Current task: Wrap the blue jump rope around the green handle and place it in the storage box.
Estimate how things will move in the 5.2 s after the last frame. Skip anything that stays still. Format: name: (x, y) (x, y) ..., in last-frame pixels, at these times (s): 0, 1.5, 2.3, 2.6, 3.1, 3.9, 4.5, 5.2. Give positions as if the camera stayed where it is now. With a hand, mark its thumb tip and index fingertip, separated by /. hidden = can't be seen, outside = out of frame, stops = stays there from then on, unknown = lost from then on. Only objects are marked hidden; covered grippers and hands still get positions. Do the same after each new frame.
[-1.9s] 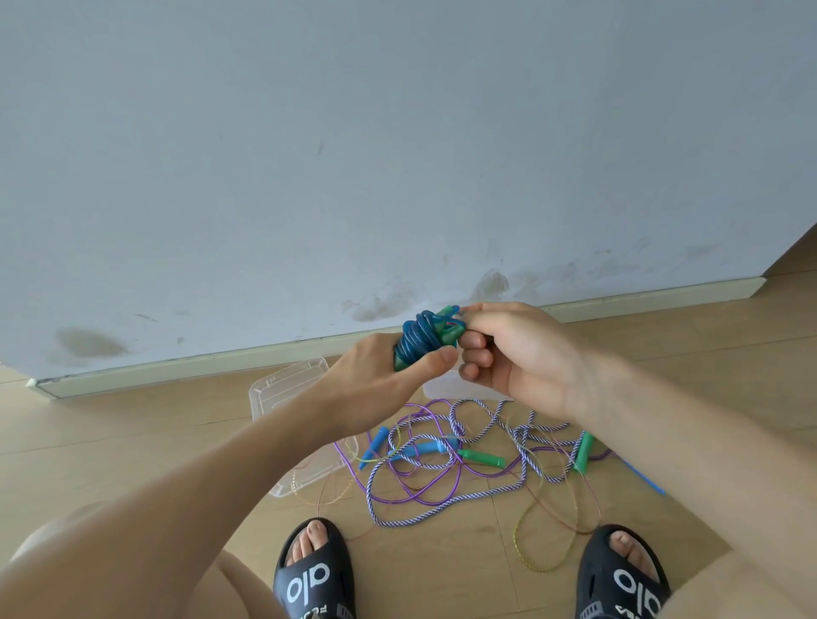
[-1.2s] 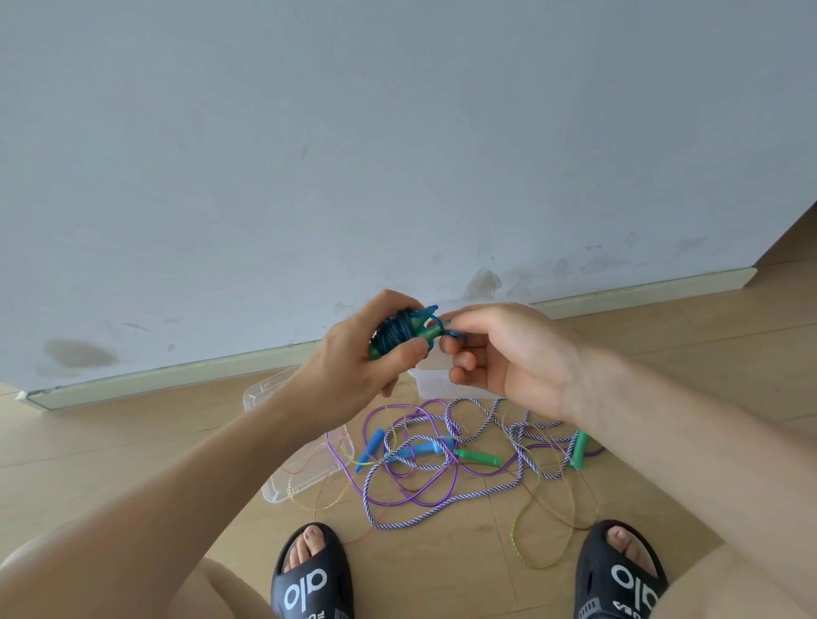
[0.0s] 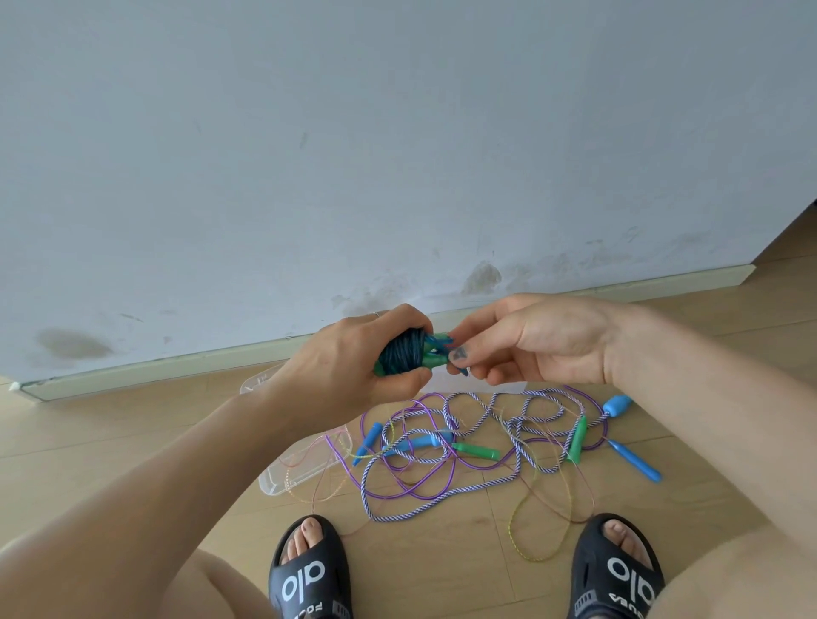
blue jump rope with green handles: (408, 351) (421, 318) (416, 313) (419, 320) (412, 313) (422, 318) (437, 302) (425, 360)
left hand: (426, 373)/(428, 337) (445, 327)/(432, 308) (441, 326)/(425, 299) (442, 330)/(425, 299) (431, 321)/(417, 299) (446, 324)/(425, 317) (432, 287)/(446, 295) (401, 339)/(402, 351)
right hand: (454, 367)/(444, 355) (454, 310)/(448, 298) (438, 299)/(443, 300) (452, 315)/(452, 299) (446, 321)/(435, 320) (442, 287)/(452, 320) (430, 297)/(427, 305) (431, 361)/(430, 361)

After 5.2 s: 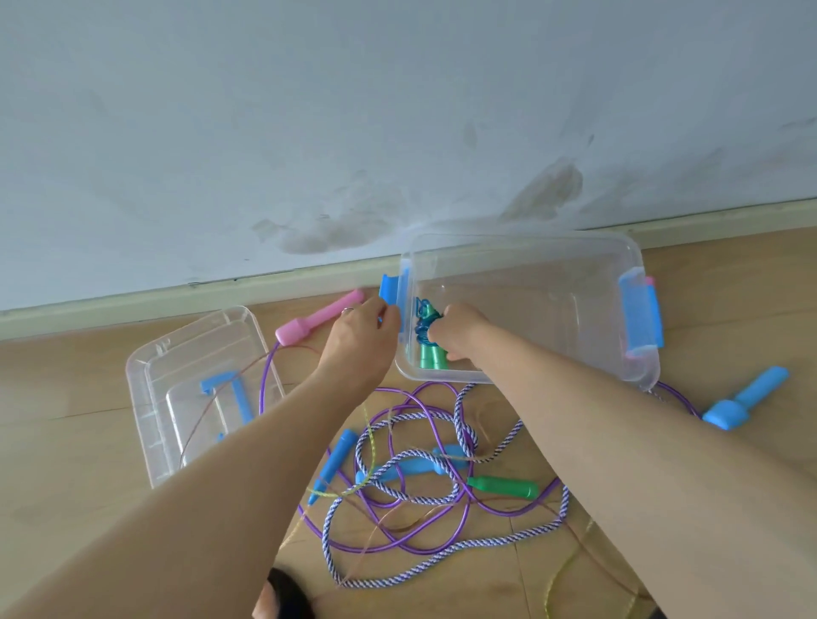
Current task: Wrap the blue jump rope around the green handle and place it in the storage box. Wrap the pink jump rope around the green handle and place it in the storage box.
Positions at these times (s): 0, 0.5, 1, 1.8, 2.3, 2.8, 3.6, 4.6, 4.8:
pink jump rope with green handles: (503, 488) (503, 488) (488, 484) (476, 508) (796, 462) hidden hidden hidden hidden
left hand: (388, 311)/(390, 331) (388, 328)/(389, 340) (411, 471)/(413, 450) (460, 553)/(449, 536) (307, 596)/outside unknown
right hand: (438, 334)/(435, 330) (467, 297)/(469, 284) (513, 483)/(506, 467) (493, 530)/(495, 533) outside unknown

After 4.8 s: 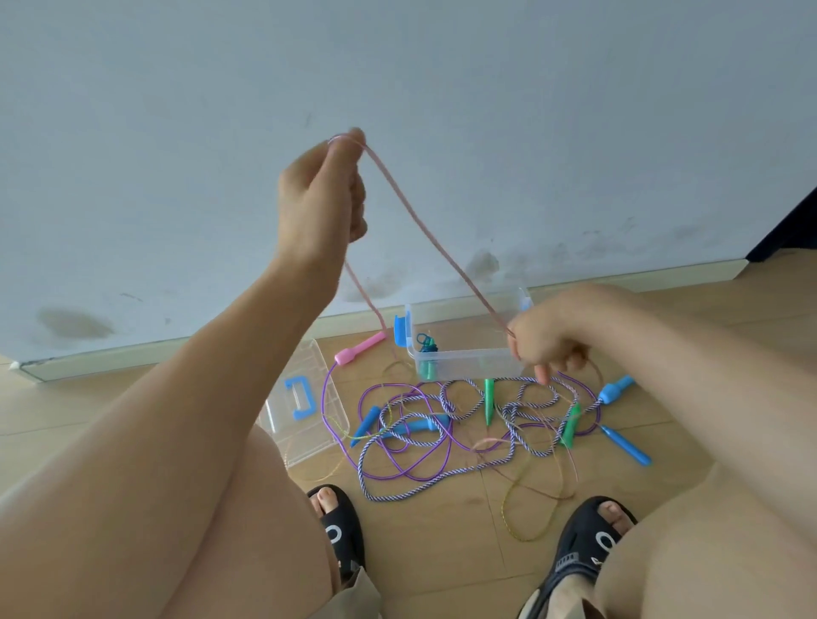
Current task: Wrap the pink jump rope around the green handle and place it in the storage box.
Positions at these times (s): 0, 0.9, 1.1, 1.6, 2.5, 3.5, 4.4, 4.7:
pink jump rope with green handles: (434, 243) (460, 291) (474, 343) (441, 303) (466, 283) (494, 359) (442, 307) (453, 317)
left hand: (361, 148)/(340, 183) (336, 324)/(329, 273) (436, 347)/(464, 301) (330, 302)/(315, 320) (343, 324)/(334, 337) (420, 312)/(439, 317) (373, 309)/(377, 313) (276, 328)/(279, 335)
right hand: (536, 352)/(521, 353) (458, 303)/(473, 335) (438, 304)/(452, 331) (515, 322)/(530, 343) (498, 290)/(516, 312) (453, 292)/(457, 323) (467, 309)/(468, 341) (500, 317)/(505, 347)

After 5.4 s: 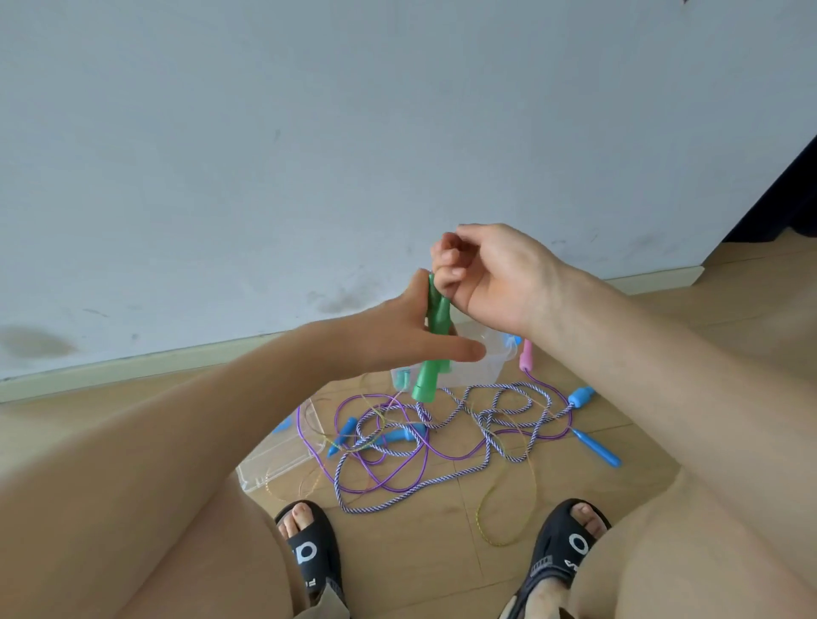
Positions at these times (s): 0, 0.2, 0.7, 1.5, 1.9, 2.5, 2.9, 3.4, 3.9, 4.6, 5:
pink jump rope with green handles: (437, 325) (429, 305) (415, 300) (402, 290) (407, 282) (406, 272) (375, 285) (393, 328) (384, 330) (395, 282) (367, 271)
left hand: (485, 350)/(451, 300) (443, 327)/(431, 319) (420, 321)/(415, 315) (408, 304)/(379, 303) (398, 299)/(373, 299) (406, 284)/(378, 283) (365, 296)/(347, 311) (402, 353)/(363, 324) (415, 340)/(384, 324) (409, 278)/(368, 311) (374, 264)/(355, 283)
right hand: (452, 241)/(451, 238) (470, 247)/(459, 249) (418, 277)/(435, 309) (424, 282)/(435, 306) (437, 275)/(452, 288) (430, 247)/(423, 282) (420, 309)/(392, 293) (403, 311)/(416, 342) (396, 324)/(423, 342) (403, 299)/(406, 308) (394, 285)/(389, 318)

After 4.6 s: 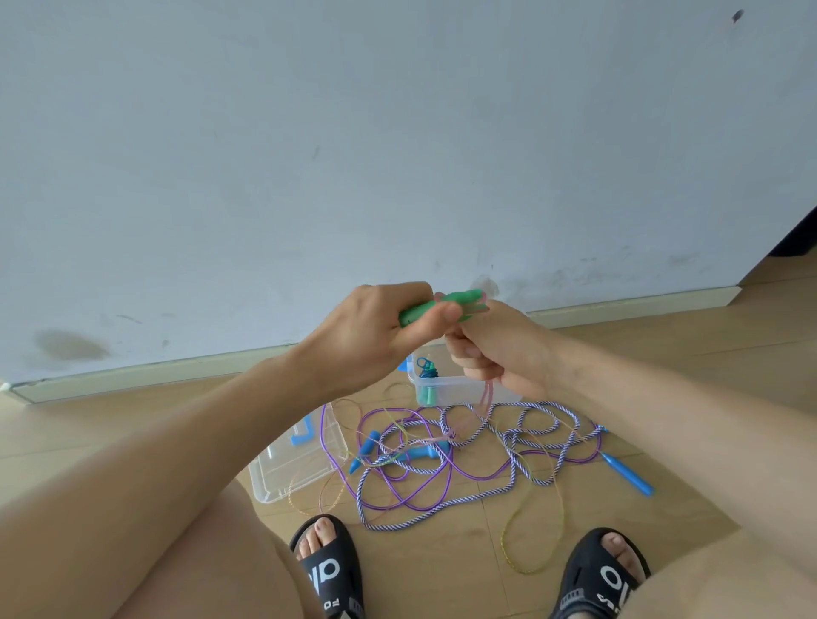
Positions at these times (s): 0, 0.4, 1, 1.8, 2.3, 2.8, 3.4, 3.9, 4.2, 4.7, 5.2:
pink jump rope with green handles: (440, 306) (410, 293) (431, 344) (436, 330) (444, 320) (422, 283) (466, 369) (450, 296) (416, 313) (411, 326) (476, 355)
left hand: (459, 306)/(413, 335) (418, 287)/(396, 304) (443, 355)/(441, 332) (420, 336)/(402, 334) (437, 330)/(425, 331) (408, 296)/(385, 304) (418, 366)/(420, 359) (435, 308)/(413, 310) (389, 324)/(375, 327) (386, 331)/(374, 337) (451, 352)/(446, 338)
right hand: (444, 322)/(449, 332) (437, 309)/(431, 342) (430, 312)/(466, 339) (430, 289)/(470, 328) (427, 306)/(453, 328) (433, 337)/(444, 380) (436, 287)/(499, 289) (439, 328)/(471, 356) (447, 324)/(473, 373) (414, 328)/(464, 365) (440, 270)/(494, 283)

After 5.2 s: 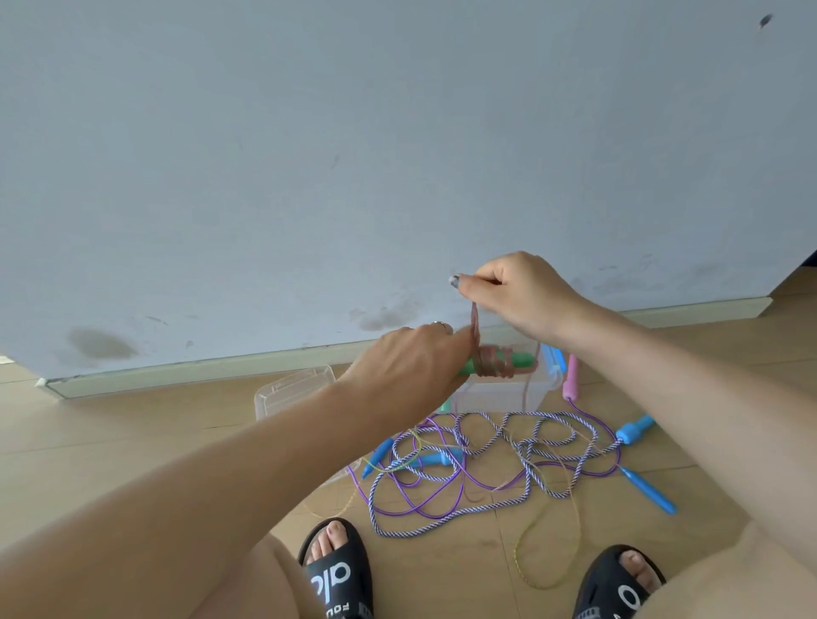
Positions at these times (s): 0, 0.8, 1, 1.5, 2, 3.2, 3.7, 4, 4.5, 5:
pink jump rope with green handles: (490, 362) (429, 320) (437, 349) (480, 367) (472, 324) (484, 347) (424, 298) (435, 355) (477, 341) (445, 347)
left hand: (465, 359)/(461, 345) (378, 325)/(385, 321) (392, 332)/(413, 325) (417, 360)/(431, 360) (441, 336)/(434, 338) (456, 354)/(452, 322) (400, 314)/(393, 295) (406, 343)/(414, 331) (452, 353)/(444, 332) (412, 340)/(410, 321)
right hand: (456, 277)/(509, 291) (420, 332)/(477, 366) (413, 304)/(482, 332) (427, 283)/(491, 304) (461, 332)/(472, 341) (448, 320)/(482, 343) (449, 344)/(483, 389) (424, 312)/(489, 352) (455, 335)/(484, 351) (440, 297)/(503, 336)

